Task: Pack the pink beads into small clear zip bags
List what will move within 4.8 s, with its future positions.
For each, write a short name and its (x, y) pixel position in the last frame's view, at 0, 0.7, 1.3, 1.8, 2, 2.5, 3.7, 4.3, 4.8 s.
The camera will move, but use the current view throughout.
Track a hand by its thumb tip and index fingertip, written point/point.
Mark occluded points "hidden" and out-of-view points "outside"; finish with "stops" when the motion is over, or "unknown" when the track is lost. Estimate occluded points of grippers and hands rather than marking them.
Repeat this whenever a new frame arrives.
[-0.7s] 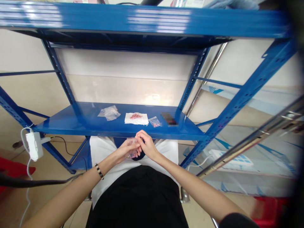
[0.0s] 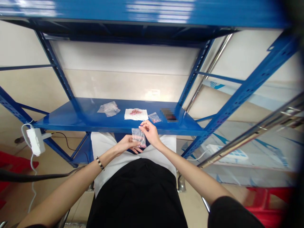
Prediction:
small clear zip bag: (139, 137) (136, 136) (134, 135) (135, 138) (136, 143) (135, 143) (133, 140) stops
left hand: (141, 143)/(144, 140) (130, 130)/(131, 131) (129, 129)/(129, 131) (134, 132)/(134, 134) (134, 134)/(134, 136) (134, 134)/(134, 136) (131, 130)/(131, 132) (135, 133)/(134, 136) (133, 131)/(133, 133)
right hand: (141, 126)/(141, 126) (140, 127)/(140, 131) (138, 129)/(138, 131) (135, 132)/(135, 134) (135, 133)/(134, 135) (135, 134)/(134, 136) (137, 133)/(137, 136) (135, 135)/(139, 137) (137, 133)/(141, 135)

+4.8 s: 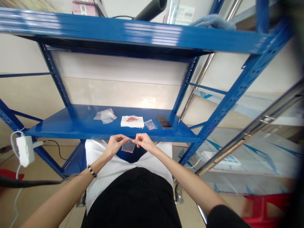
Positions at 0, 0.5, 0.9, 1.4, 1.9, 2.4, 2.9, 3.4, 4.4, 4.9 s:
small clear zip bag: (129, 146) (134, 144) (151, 121) (151, 124) stops
small clear zip bag: hidden hidden hidden hidden (106, 118) (108, 117) (109, 114) (124, 137) (130, 147) (132, 147)
left hand: (129, 138)/(129, 140) (128, 138)/(128, 139) (127, 138)/(128, 139) (130, 140)/(130, 142) (128, 145)/(128, 148) (126, 142)/(126, 144) (124, 140)/(124, 142) (118, 129)/(128, 134) (134, 148)/(136, 146) (130, 151)/(137, 148)
right hand: (132, 141)/(137, 143) (137, 134)/(138, 137) (154, 114)/(154, 116) (127, 117)/(124, 113) (106, 125)/(107, 120) (109, 123)/(109, 118) (111, 119)/(110, 114) (129, 153)/(123, 143) (136, 145)/(132, 145) (137, 146)/(135, 147)

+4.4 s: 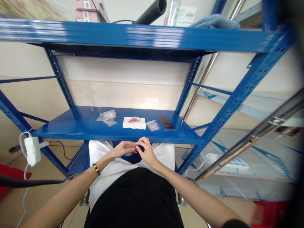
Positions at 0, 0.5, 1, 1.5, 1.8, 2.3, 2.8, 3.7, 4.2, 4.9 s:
small clear zip bag: (132, 149) (134, 149) (133, 148) (132, 149) (132, 148) (132, 151) hidden hidden (125, 143) (127, 146)
left hand: (135, 149)/(138, 148) (131, 152)/(139, 149) (132, 150)/(136, 149) (131, 151)/(133, 152) (132, 149)/(134, 151) (132, 153)/(135, 153) (132, 155)/(134, 153) (135, 160)/(134, 159) (126, 143)/(124, 145) (129, 145)/(127, 147)
right hand: (137, 146)/(134, 146) (138, 147)/(136, 148) (136, 150)/(133, 150) (136, 150)/(131, 150) (136, 149)/(130, 148) (138, 156)/(128, 155) (136, 159)/(130, 160) (133, 168)/(132, 166) (137, 154)/(127, 148) (141, 121)/(138, 117)

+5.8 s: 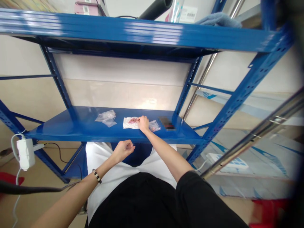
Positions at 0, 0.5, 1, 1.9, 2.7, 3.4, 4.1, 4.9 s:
small clear zip bag: (129, 147) (132, 150) (127, 145) (130, 151) (124, 147) (124, 149) (131, 152) (128, 153)
left hand: (134, 146)/(130, 149) (137, 150)/(133, 152) (134, 143)/(129, 146) (138, 148)/(134, 150) (133, 142)/(129, 144) (134, 143)/(130, 146) (140, 154)/(138, 153) (134, 145)/(130, 148)
right hand: (138, 120)/(137, 121) (140, 119)/(138, 121) (138, 115)/(136, 116) (139, 139)/(135, 140) (140, 119)/(139, 119) (140, 116)/(137, 116) (133, 147)/(132, 147) (137, 142)/(137, 142)

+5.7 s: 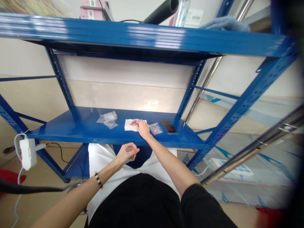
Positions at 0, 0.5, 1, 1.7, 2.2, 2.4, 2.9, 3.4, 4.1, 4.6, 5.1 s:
small clear zip bag: (130, 154) (129, 154) (129, 151) (134, 159) (132, 159) (127, 155) (125, 153) (124, 152) (124, 151) (135, 164) (132, 158)
left hand: (140, 149)/(136, 152) (138, 147)/(134, 149) (137, 147)/(133, 150) (139, 163)/(139, 161) (140, 153)/(137, 155) (136, 148)/(133, 150) (134, 146)/(130, 149) (131, 141)/(128, 145) (130, 141)/(127, 145) (144, 170)/(143, 166) (140, 155)/(138, 156)
right hand: (138, 125)/(137, 124) (140, 122)/(138, 123) (132, 133)/(132, 134) (135, 156)/(133, 159) (140, 147)/(139, 150) (142, 141)/(142, 143) (138, 121)/(137, 123) (140, 123)/(140, 123) (140, 117)/(139, 118) (136, 160)/(136, 161) (139, 152)/(140, 154)

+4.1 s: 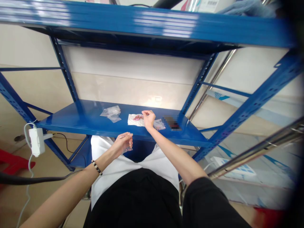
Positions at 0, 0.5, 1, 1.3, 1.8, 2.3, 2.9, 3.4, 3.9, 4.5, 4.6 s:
small clear zip bag: (127, 144) (137, 156) (135, 151) (128, 141) (134, 149) (132, 147) (130, 145) (130, 142) (137, 150) (138, 154) (137, 154)
left hand: (133, 134)/(130, 138) (146, 162)/(145, 159) (143, 148)/(140, 149) (131, 130)/(133, 134) (139, 140)/(139, 146) unknown
right hand: (143, 112)/(142, 112) (138, 152)/(138, 153) (142, 145)/(142, 147) (144, 139)/(147, 143) unknown

